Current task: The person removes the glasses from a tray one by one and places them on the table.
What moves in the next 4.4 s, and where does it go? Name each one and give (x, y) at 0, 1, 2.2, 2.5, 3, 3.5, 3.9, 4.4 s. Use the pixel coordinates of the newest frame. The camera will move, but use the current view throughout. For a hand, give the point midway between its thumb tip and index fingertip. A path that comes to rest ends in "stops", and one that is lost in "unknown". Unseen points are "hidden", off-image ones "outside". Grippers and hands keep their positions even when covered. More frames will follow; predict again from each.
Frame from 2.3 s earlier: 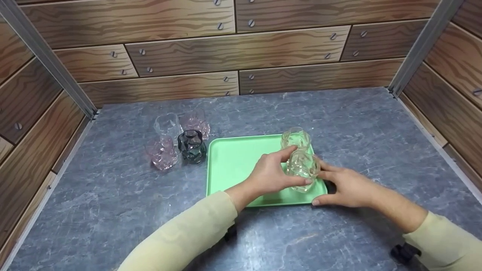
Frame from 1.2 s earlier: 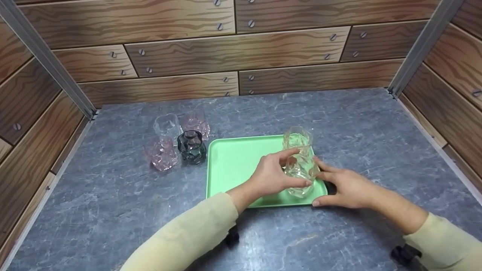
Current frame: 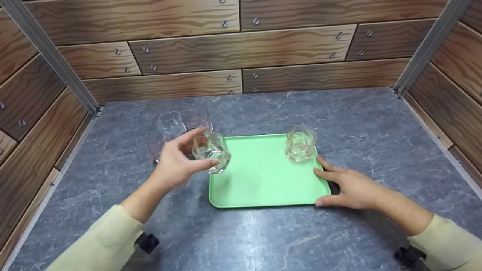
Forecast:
faceted pale pink glass: (212, 152) (191, 170) (192, 175) stops
left hand: (219, 149) (200, 165) (200, 169) (199, 169) (198, 171) (189, 151) (230, 130) (296, 130)

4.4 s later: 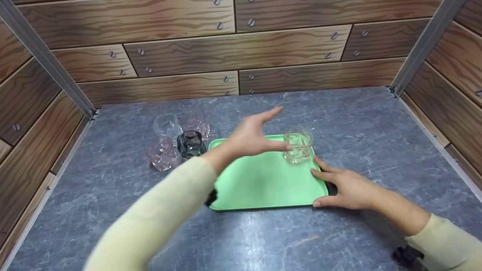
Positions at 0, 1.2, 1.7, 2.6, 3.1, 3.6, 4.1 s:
faceted pale pink glass: (297, 145) (297, 146) (296, 144) (226, 122) (186, 139) (159, 155) (142, 174)
left hand: (293, 131) (309, 141) (308, 139) (239, 115) (199, 133) (172, 149) (155, 167)

